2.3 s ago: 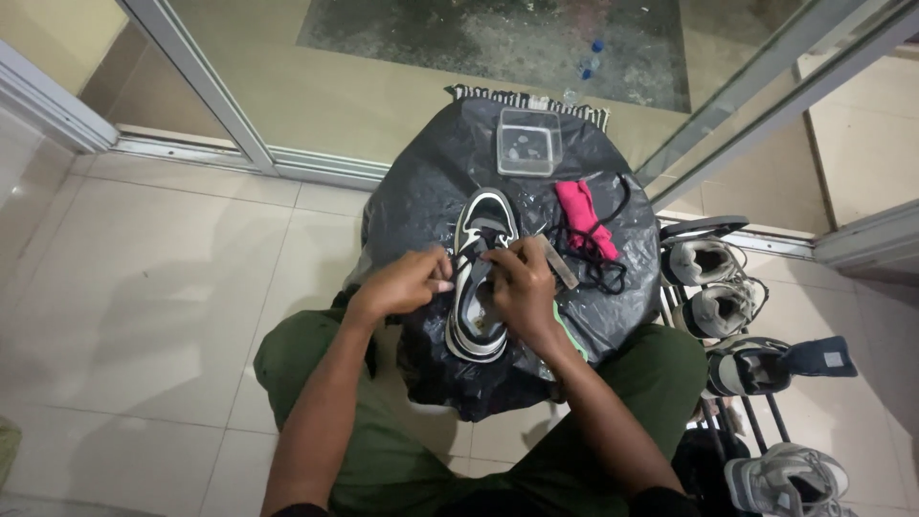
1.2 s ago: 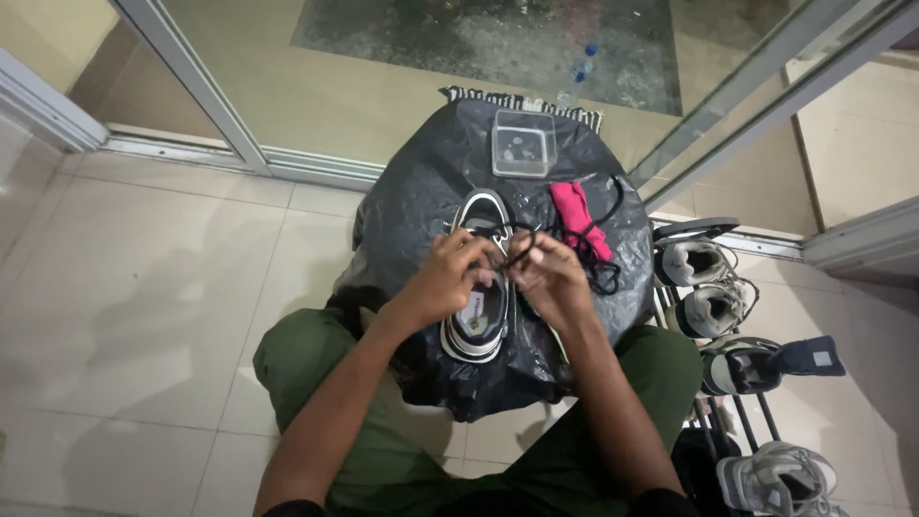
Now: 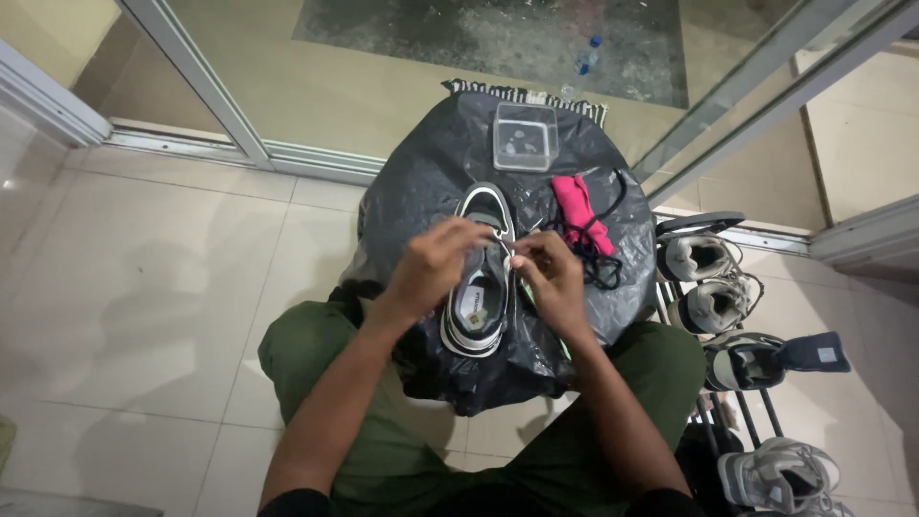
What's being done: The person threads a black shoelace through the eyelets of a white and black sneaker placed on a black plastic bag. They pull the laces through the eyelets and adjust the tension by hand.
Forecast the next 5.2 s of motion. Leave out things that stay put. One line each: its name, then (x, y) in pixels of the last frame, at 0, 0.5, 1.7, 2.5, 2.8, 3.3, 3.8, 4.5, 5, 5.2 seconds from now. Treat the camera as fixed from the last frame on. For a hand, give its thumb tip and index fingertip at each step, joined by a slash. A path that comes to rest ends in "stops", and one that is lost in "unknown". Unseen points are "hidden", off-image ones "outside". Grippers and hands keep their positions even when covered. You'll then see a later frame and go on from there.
black shoelace: (501, 241) (499, 249) (499, 244) (496, 245) (497, 245) (514, 242) (510, 241) (519, 244) (515, 245) (533, 239)
left hand: (476, 241)/(490, 232) (485, 253)/(489, 244) (484, 247)/(489, 238) (486, 247)/(487, 244) (488, 250)/(491, 245) (485, 274)/(495, 230) (481, 261)/(492, 242) (477, 256)/(485, 229) (471, 251)/(474, 249) (471, 252)/(473, 250)
right hand: (506, 257)/(516, 244) (514, 262)/(512, 255) (508, 255)/(505, 247) (509, 246)/(501, 245) (501, 255)/(497, 242) (520, 251)/(517, 245) (509, 250)/(507, 239) (555, 235)/(549, 223) (543, 250)/(531, 245) (603, 240)/(605, 228)

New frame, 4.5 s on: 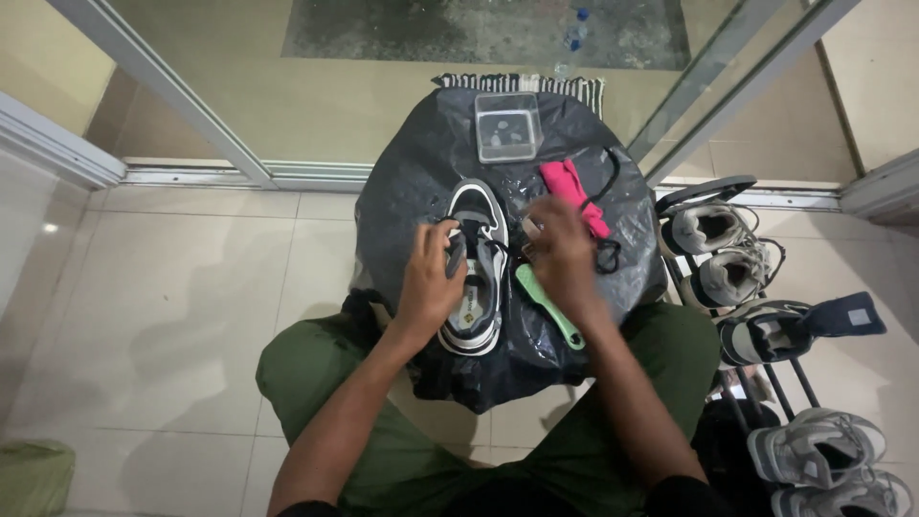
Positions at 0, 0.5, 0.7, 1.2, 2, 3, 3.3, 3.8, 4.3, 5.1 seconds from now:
black shoelace: (495, 237) (498, 238) (519, 229) (502, 236) (538, 230) (473, 235) stops
left hand: (456, 254)/(459, 226) (451, 250)/(452, 247) (450, 251)/(451, 248) (448, 249)/(451, 249) (455, 260)/(445, 241) (464, 275)/(465, 259) (460, 259)/(458, 249) (456, 251)/(457, 237) stops
right hand: (531, 224)/(522, 213) (527, 240)/(515, 235) (590, 222)/(590, 209) (524, 238)/(519, 238) (633, 210)/(630, 203) (494, 249)/(486, 242) (486, 245)/(474, 243) (482, 250)/(484, 244) stops

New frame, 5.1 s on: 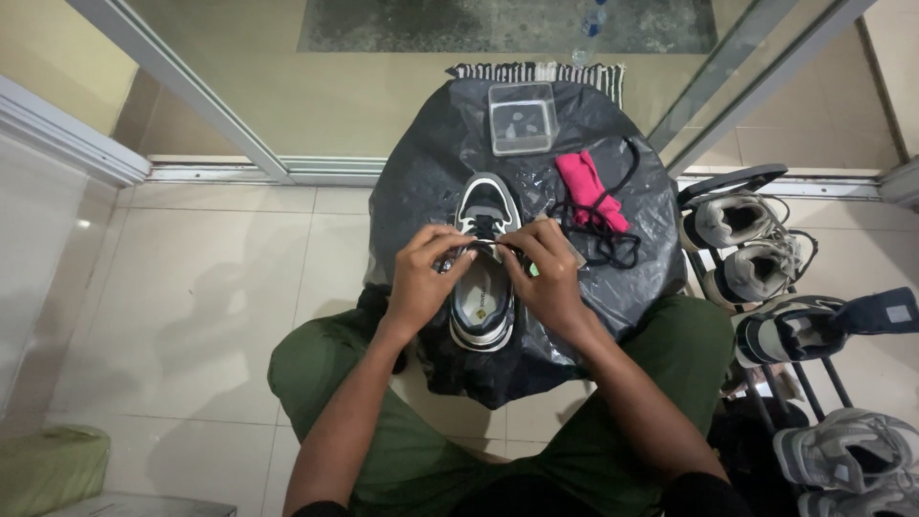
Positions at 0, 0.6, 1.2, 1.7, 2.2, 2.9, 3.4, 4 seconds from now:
black shoelace: (484, 240) (481, 238) (448, 232) (479, 239) (462, 240) (474, 246) (449, 232) (440, 228)
left hand: (472, 252)/(473, 237) (469, 250)/(476, 239) (392, 204)/(394, 205) (476, 253)/(475, 248) (452, 242)/(453, 226) (470, 257)/(474, 246) (410, 209)/(412, 217) (365, 210)/(376, 210)
right hand: (497, 243)/(497, 238) (484, 247)/(485, 240) (480, 248)/(482, 242) (480, 252)/(482, 245) (479, 251)/(479, 245) (481, 251)/(480, 244) (481, 248)/(482, 243) (483, 253)/(485, 235)

